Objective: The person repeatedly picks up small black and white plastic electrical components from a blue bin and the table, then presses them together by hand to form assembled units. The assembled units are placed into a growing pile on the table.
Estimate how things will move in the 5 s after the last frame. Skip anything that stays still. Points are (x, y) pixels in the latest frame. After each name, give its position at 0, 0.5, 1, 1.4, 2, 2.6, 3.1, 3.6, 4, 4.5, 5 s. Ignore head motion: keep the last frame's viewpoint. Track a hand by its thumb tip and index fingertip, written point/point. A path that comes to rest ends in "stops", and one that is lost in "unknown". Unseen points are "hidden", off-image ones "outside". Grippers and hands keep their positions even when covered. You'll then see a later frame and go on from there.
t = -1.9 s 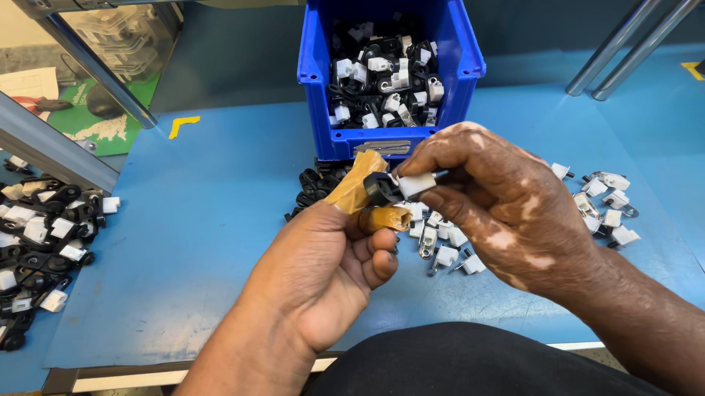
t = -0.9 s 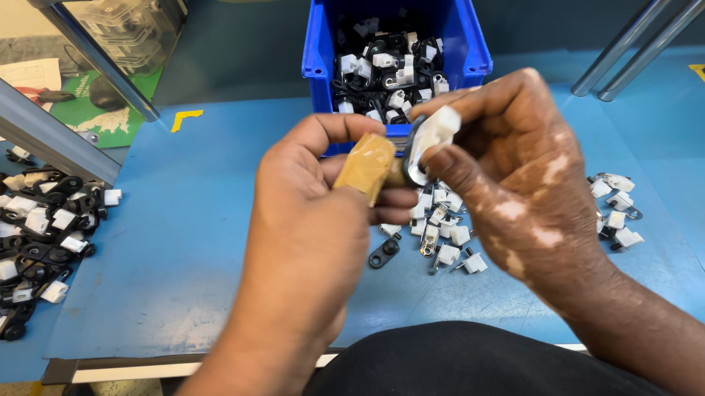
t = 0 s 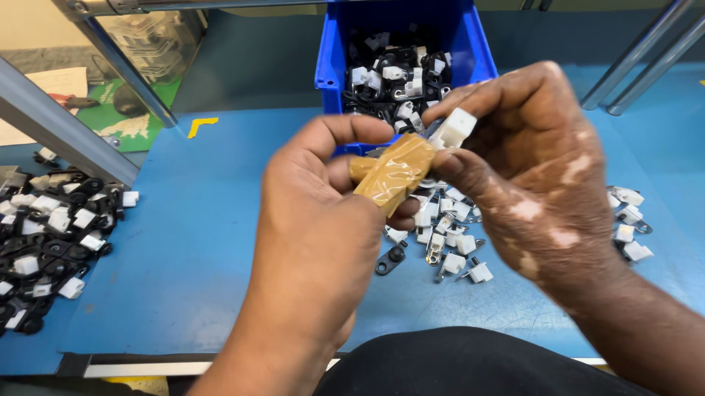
white plastic switch with metal tab: (455, 129) (491, 118) (410, 162) (418, 162) (358, 91) hidden hidden hidden hidden hidden hidden
black oval rubber cover: (428, 163) (432, 130) (395, 153) (407, 142) hidden hidden hidden hidden hidden hidden hidden
white plastic switch with metal tab: hidden hidden hidden hidden hidden (395, 200) (402, 181) (423, 140) (413, 152) (409, 138) (415, 132)
black oval rubber cover: hidden hidden hidden hidden hidden (380, 225) (389, 195) (401, 147) (399, 188) (397, 171) (405, 169)
left hand: (396, 181)/(382, 143) (424, 109)/(407, 67) (410, 84)/(392, 58) (376, 164)/(377, 110) (389, 256)/(373, 243) (357, 218)/(371, 205) (365, 191)/(382, 185) (410, 165)/(404, 114) (383, 161)/(396, 142) (383, 163)/(373, 96) (373, 146)/(393, 123)
right hand: (440, 157)/(470, 109) (455, 122)/(465, 104) (400, 182)/(418, 142) (403, 204)/(441, 153) (430, 201)/(430, 183) (409, 214)/(395, 192) (404, 187)/(393, 167) (428, 152)/(421, 140) (419, 174)/(419, 133) (420, 177)/(429, 122) (416, 159)/(417, 121)

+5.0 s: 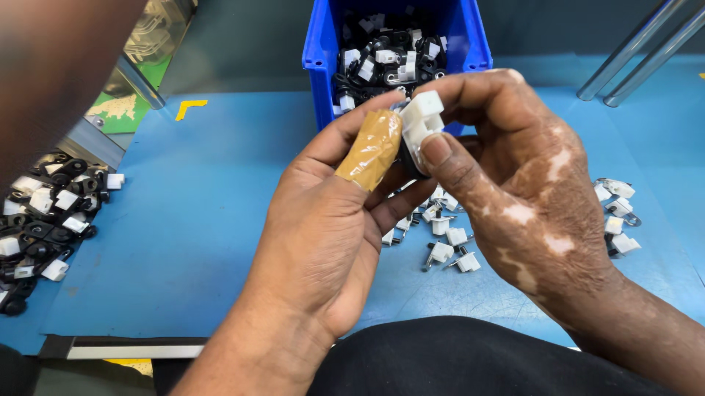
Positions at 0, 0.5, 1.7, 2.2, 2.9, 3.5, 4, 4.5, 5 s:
white plastic switch with metal tab: (422, 118) (408, 123) (448, 86) (474, 110) (414, 154) (405, 81) hidden hidden hidden
black oval rubber cover: (410, 157) (387, 157) (411, 113) (407, 122) (401, 134) (391, 78) hidden hidden hidden
white plastic switch with metal tab: (388, 236) (388, 236) (388, 236) (388, 236) (388, 236) (388, 236) (382, 216) (375, 195) (368, 174)
black oval rubber cover: hidden hidden hidden hidden hidden hidden (337, 231) (353, 202) (359, 207)
left hand: (378, 132)/(399, 108) (364, 126)/(392, 123) (379, 123)/(377, 105) (416, 72)/(390, 39) (382, 122)/(375, 99) (295, 257)/(286, 233) (350, 251)/(332, 206) (368, 233)/(359, 190) (334, 206)/(348, 188)
right hand: (423, 145)/(424, 107) (410, 149)/(405, 113) (431, 97)/(462, 64) (431, 119)/(439, 100) (393, 182)/(438, 124) (418, 138)/(434, 60) (399, 252)/(384, 239) (389, 217)/(380, 189) (385, 200)/(374, 167)

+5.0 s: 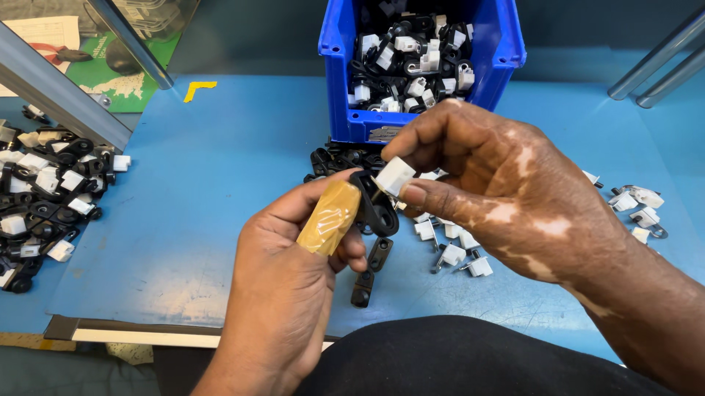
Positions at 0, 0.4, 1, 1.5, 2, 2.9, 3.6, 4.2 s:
white plastic switch with metal tab: (394, 177) (410, 149) (415, 120) (438, 146) (471, 115) (452, 151) (440, 163) (417, 61)
black oval rubber cover: (373, 205) (385, 187) (395, 136) (416, 199) (432, 146) (411, 127) (427, 138) hidden
left hand: (348, 203)/(363, 183) (339, 183)/(374, 174) (390, 178)/(379, 127) (402, 169)/(400, 138) (390, 179)/(388, 145) (407, 124)/(393, 93) (406, 117)/(403, 90) (383, 304)/(364, 265)
right hand: (402, 199)/(392, 163) (422, 163)/(423, 121) (410, 132)/(406, 96) (429, 178)/(443, 131) (447, 144)/(472, 97) (426, 168)/(441, 131) (413, 215)/(477, 150) (473, 154)/(481, 125)

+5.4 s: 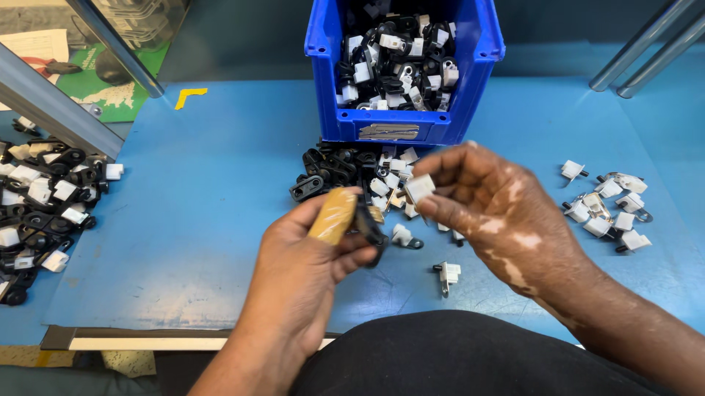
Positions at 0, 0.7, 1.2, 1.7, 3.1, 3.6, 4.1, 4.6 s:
white plastic switch with metal tab: (420, 189) (411, 171) (409, 134) (437, 122) (447, 160) (426, 161) (414, 180) (409, 118)
black oval rubber cover: (369, 229) (381, 170) (396, 170) (404, 148) (443, 102) (412, 138) (427, 153) hidden
left hand: (352, 201)/(366, 196) (357, 192)/(382, 182) (373, 176)/(368, 123) (373, 128)/(378, 116) (421, 134)/(407, 78) (390, 157)/(390, 133) (399, 129)/(392, 101) (298, 241)/(293, 216)
right hand: (428, 211)/(425, 184) (420, 184)/(412, 158) (417, 167)/(418, 117) (428, 151)/(463, 88) (401, 187)/(439, 115) (420, 210)/(470, 100) (404, 224)/(454, 112) (425, 85)/(430, 82)

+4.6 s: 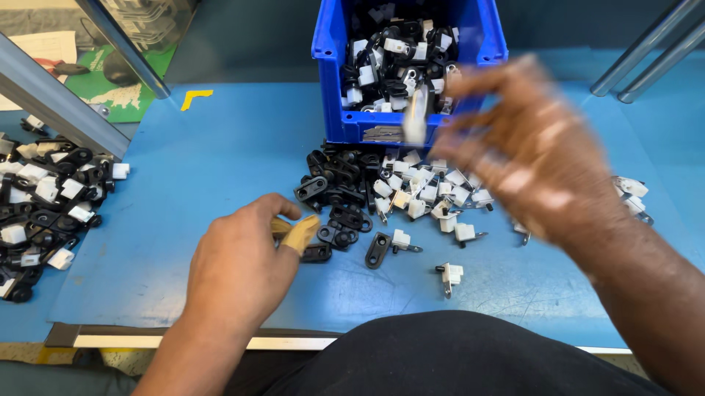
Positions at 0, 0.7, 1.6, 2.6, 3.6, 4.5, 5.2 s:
white plastic switch with metal tab: (452, 274) (424, 248) (414, 177) (403, 146) (455, 116) (403, 164) (435, 156)
black oval rubber cover: (315, 253) (340, 231) (370, 170) (394, 179) (412, 149) (385, 125) (420, 131)
left hand: (301, 240)/(296, 215) (325, 238)/(346, 219) (362, 167)/(396, 183) (364, 160)/(373, 134) (392, 156)/(383, 132) (386, 76)/(370, 50) (387, 132)/(392, 91)
right hand: (431, 87)/(435, 84) (418, 270)/(416, 250) (424, 192)/(416, 155) (417, 176)/(416, 137) (426, 148)/(450, 87) (404, 190)/(408, 140) (414, 210)/(457, 141)

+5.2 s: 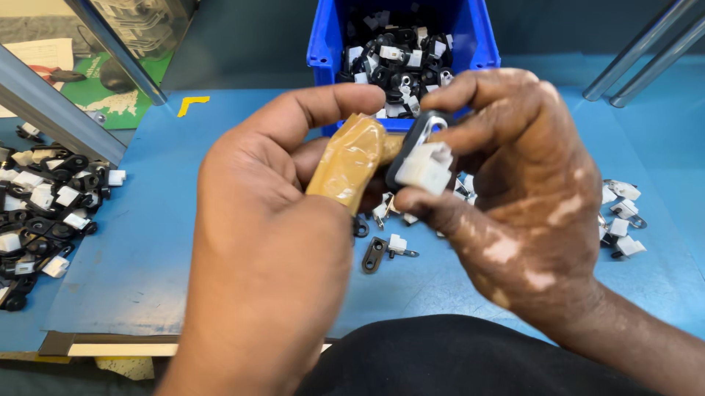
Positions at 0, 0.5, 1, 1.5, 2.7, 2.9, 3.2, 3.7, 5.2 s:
white plastic switch with metal tab: (425, 167) (423, 97) (396, 63) stops
black oval rubber cover: (410, 143) (406, 90) hidden hidden hidden hidden hidden hidden hidden
white plastic switch with metal tab: (398, 244) (398, 244) (396, 261) (407, 180) (411, 140) (426, 138) (437, 136) (489, 108) (438, 165)
black oval rubber cover: hidden hidden (344, 240) (375, 193) (395, 182) (392, 185) (400, 179) hidden (422, 144)
left hand: (378, 143)/(383, 103) (319, 237)/(306, 217) (325, 248)/(333, 218) (354, 199)/(377, 199) (376, 172)/(367, 126) (372, 153)/(382, 131) (385, 133)/(377, 112) (405, 137)/(383, 102) (387, 155)/(394, 132)
right hand: (405, 220)/(446, 152) (444, 153)/(469, 87) (403, 277)/(399, 258) (416, 200)/(417, 170) (414, 177)/(418, 122) (417, 174)/(442, 120) (427, 160)/(450, 113) (434, 132)/(472, 65) (407, 214)/(471, 115)

